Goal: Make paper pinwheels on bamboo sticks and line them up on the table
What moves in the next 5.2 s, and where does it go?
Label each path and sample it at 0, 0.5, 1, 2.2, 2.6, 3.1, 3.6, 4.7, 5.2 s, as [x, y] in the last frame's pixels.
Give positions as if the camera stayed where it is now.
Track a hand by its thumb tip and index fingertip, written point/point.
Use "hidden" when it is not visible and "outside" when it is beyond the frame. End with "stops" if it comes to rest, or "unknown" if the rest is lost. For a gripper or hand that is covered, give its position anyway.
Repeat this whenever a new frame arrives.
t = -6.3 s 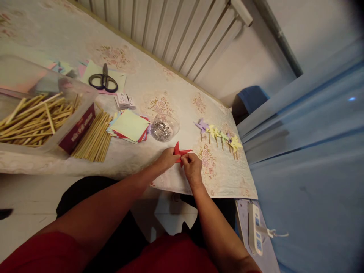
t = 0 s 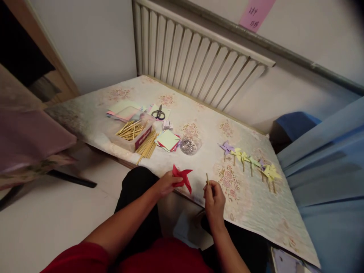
red paper pinwheel: [182, 177] [129, 208] [123, 205] [137, 203] [146, 199] [146, 198] [147, 199] [176, 190] [177, 191]
bamboo stick: [208, 184] [137, 176] [135, 166] [171, 186] [189, 193] [193, 196] [193, 196] [194, 209] [194, 212]
left hand: [184, 180]/[184, 176] [130, 210]/[128, 208] [125, 207]/[124, 206] [138, 205]/[137, 200] [149, 203]/[149, 193] [149, 202]/[149, 192] [149, 202]/[149, 192] [179, 194]/[174, 192] [181, 195]/[176, 194]
right hand: [206, 187]/[204, 186] [143, 177]/[140, 179] [136, 172]/[133, 173] [166, 174]/[164, 162] [186, 184]/[183, 172] [191, 184]/[188, 177] [191, 185]/[188, 180] [191, 195]/[188, 187] [191, 193]/[188, 190]

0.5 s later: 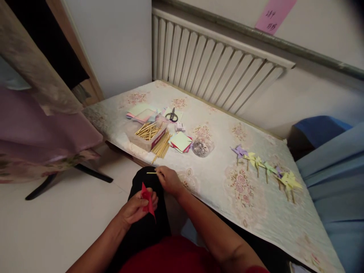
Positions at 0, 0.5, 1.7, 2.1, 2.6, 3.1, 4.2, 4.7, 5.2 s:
red paper pinwheel: [148, 200] [143, 198] [154, 197] [161, 194] [161, 194] [162, 195] [192, 187] stops
bamboo stick: [154, 173] [151, 163] [185, 184] [203, 192] [208, 194] [207, 195] [209, 207] [209, 210] [210, 211]
left hand: [149, 202]/[147, 200] [145, 199]/[143, 198] [156, 199]/[154, 195] [164, 198]/[164, 189] [164, 197]/[164, 188] [165, 198]/[164, 189] [196, 191]/[190, 189] [197, 192]/[192, 192] [201, 194]/[194, 191]
right hand: [159, 174]/[156, 175] [151, 169]/[149, 170] [181, 172]/[179, 161] [201, 183]/[198, 171] [206, 183]/[203, 177] [206, 184]/[203, 179] [207, 193]/[203, 186] [207, 191]/[204, 188] [207, 193]/[203, 191]

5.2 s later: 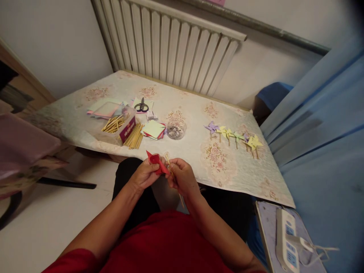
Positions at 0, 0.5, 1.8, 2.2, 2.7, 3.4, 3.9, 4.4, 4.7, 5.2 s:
bamboo stick: [174, 179] [166, 172] [160, 166] stops
right hand: [169, 165]/[168, 165] [164, 168]/[162, 170] [160, 169]/[160, 173] [160, 169]/[161, 173] stops

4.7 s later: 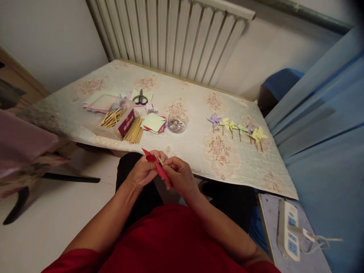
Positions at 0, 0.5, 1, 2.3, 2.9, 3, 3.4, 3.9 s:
red paper pinwheel: [156, 165] [157, 165] [158, 164] [157, 164] [157, 163] [158, 162] [159, 159] [156, 154]
left hand: [160, 163]/[156, 163] [161, 163]/[157, 163] [161, 162]/[157, 163] [163, 163]/[158, 164] [163, 162]/[157, 164] [163, 162]/[157, 163] [165, 161]/[162, 157] [163, 155]/[160, 153]
right hand: [162, 166]/[163, 169] [163, 166]/[164, 170] [163, 166]/[165, 171] [163, 166]/[165, 169] [163, 165]/[163, 169] [163, 165]/[162, 169] [165, 165]/[162, 168] [170, 166]/[166, 165]

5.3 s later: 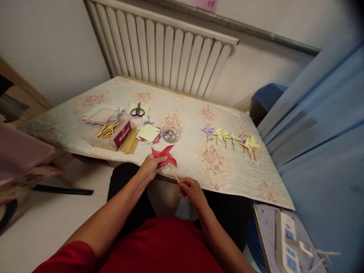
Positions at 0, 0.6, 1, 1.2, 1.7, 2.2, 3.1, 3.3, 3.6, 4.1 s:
red paper pinwheel: [165, 157] [168, 156] [171, 154] [173, 153] [184, 150] [207, 147] [237, 143] [243, 141] [243, 139] [242, 137]
bamboo stick: [175, 175] [177, 175] [179, 173] [180, 172] [188, 168] [208, 164] [237, 156] [242, 154] [242, 151] [241, 149]
small metal thumbtack: hidden [168, 156] [171, 154] [173, 153] [184, 150] [207, 147] [237, 143] [243, 141] hidden hidden
left hand: [170, 158]/[167, 155] [166, 150]/[166, 154] [165, 160]/[164, 160] [167, 160]/[166, 161] [166, 154]/[166, 156] [168, 149]/[166, 151] stops
right hand: [179, 184]/[178, 185] [180, 182]/[180, 185] [181, 181]/[181, 183] [182, 180]/[182, 183] [190, 177]/[190, 179] [208, 169]/[209, 172] [239, 163]/[235, 164] [243, 161]/[239, 160] [243, 158]/[240, 157] [243, 155]/[240, 155]

